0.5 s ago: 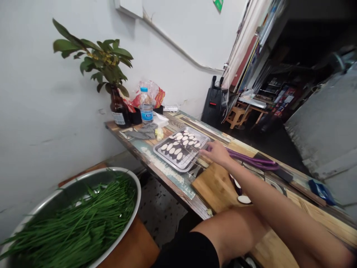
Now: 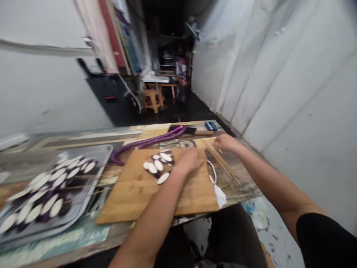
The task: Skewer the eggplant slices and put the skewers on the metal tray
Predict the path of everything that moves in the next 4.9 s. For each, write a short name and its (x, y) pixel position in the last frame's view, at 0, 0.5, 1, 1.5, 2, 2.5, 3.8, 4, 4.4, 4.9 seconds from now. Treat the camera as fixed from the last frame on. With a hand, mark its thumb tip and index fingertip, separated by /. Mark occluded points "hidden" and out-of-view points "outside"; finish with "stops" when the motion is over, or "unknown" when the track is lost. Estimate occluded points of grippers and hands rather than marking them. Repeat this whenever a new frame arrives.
bamboo skewer: hidden hidden (203, 136) (191, 147) (189, 150) (192, 146) stops
oval eggplant slice: hidden (197, 162) (190, 147) (176, 137) (175, 137) (179, 134) stops
left hand: (206, 159)/(201, 158) (198, 162)/(196, 159) (191, 149)/(188, 146) (175, 139)/(176, 137) (173, 139)/(174, 137) (178, 137)/(177, 133) (177, 137)/(177, 135) stops

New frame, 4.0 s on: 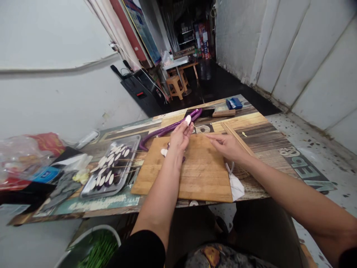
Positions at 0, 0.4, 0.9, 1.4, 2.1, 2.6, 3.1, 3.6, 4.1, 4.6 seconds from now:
oval eggplant slice: (188, 120) (187, 121) (188, 121) (189, 121) (191, 122) (194, 123) (193, 124) (207, 131) stops
left hand: (187, 123)/(186, 121) (186, 123)/(186, 122) (186, 124)/(186, 122) (187, 124)/(187, 122) (190, 125)/(189, 123) (193, 125)/(192, 124) (194, 126)/(193, 125) (190, 127)/(188, 123) (182, 139)/(178, 137) (180, 141)/(178, 141)
right hand: (211, 140)/(203, 136) (211, 140)/(202, 136) (211, 141)/(203, 137) (211, 141)/(203, 136) (211, 140)/(204, 137) (212, 139)/(204, 136) (209, 138)/(208, 142) stops

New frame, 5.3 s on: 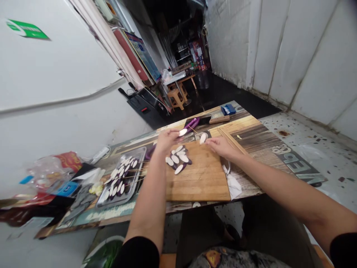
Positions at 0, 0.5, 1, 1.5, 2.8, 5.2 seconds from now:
oval eggplant slice: (182, 132) (188, 127) (186, 133) (181, 130) (180, 129) (198, 135)
left hand: (179, 134)/(177, 132) (190, 130)/(187, 128) (186, 131)/(185, 131) (180, 131)/(181, 130) (180, 130)/(178, 129) (186, 143)/(183, 142)

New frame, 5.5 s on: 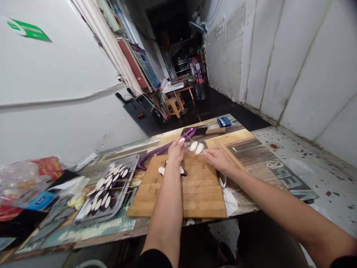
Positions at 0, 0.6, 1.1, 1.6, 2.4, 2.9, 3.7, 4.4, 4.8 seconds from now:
bamboo skewer: (195, 146) (192, 148) (192, 149) (191, 153) (191, 152) (191, 152) (192, 151) (195, 147) (196, 148)
oval eggplant slice: (194, 146) (191, 149) (191, 150) (190, 153) (190, 153) (190, 153) (191, 152) (194, 146) (195, 147)
oval eggplant slice: (181, 141) (177, 139) (181, 138) (177, 138) (177, 138) (177, 138) (183, 138) (192, 140) (193, 141)
left hand: (186, 140)/(182, 137) (180, 140)/(177, 138) (180, 140)/(180, 138) (175, 139)/(176, 138) (175, 140)/(175, 139) (175, 139)/(175, 140) (181, 139)/(180, 140) (187, 138)/(187, 139) (177, 157)/(174, 156)

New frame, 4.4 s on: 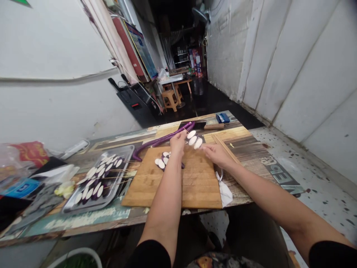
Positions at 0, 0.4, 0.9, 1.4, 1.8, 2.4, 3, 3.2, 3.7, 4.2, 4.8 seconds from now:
oval eggplant slice: (191, 134) (192, 135) (192, 136) (188, 137) (187, 140) (187, 139) (188, 139) (188, 139) (189, 136) (190, 134) (193, 134)
oval eggplant slice: hidden hidden (176, 138) (176, 133) (174, 133) (175, 132) (177, 133) (178, 132) (184, 134) (185, 134) (188, 134)
left hand: (186, 132)/(186, 133) (174, 150)/(172, 149) (179, 137)/(175, 137) (177, 134)/(175, 132) (174, 133)/(172, 133) (175, 133)/(173, 132) (177, 133)/(176, 132) (178, 133)/(177, 132) (185, 133)/(184, 132) (176, 134)/(176, 132) (172, 159)/(173, 153)

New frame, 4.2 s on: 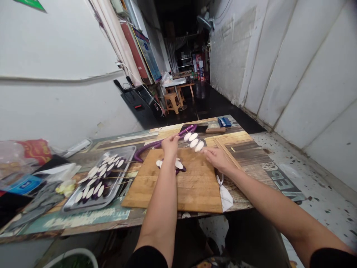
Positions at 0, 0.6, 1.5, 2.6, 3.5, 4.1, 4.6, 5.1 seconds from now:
bamboo skewer: (196, 144) (199, 143) (195, 144) (200, 136) (200, 139) (198, 141) stops
oval eggplant slice: (199, 146) (202, 146) (199, 146) (203, 139) (203, 142) (201, 143) stops
oval eggplant slice: (194, 143) (197, 143) (193, 143) (198, 134) (198, 138) (196, 140) stops
oval eggplant slice: (193, 137) (196, 137) (192, 138) (198, 128) (197, 132) (195, 135) stops
oval eggplant slice: (187, 136) (191, 136) (186, 137) (192, 126) (192, 131) (190, 134) stops
oval eggplant slice: hidden (175, 159) (178, 135) (192, 159) stops
left hand: (179, 136)/(179, 134) (174, 160)/(175, 155) (178, 136)/(177, 135) (198, 152)/(195, 147) (169, 160)/(171, 157) (174, 160)/(176, 158) (153, 166)/(154, 162) (155, 168)/(157, 159)

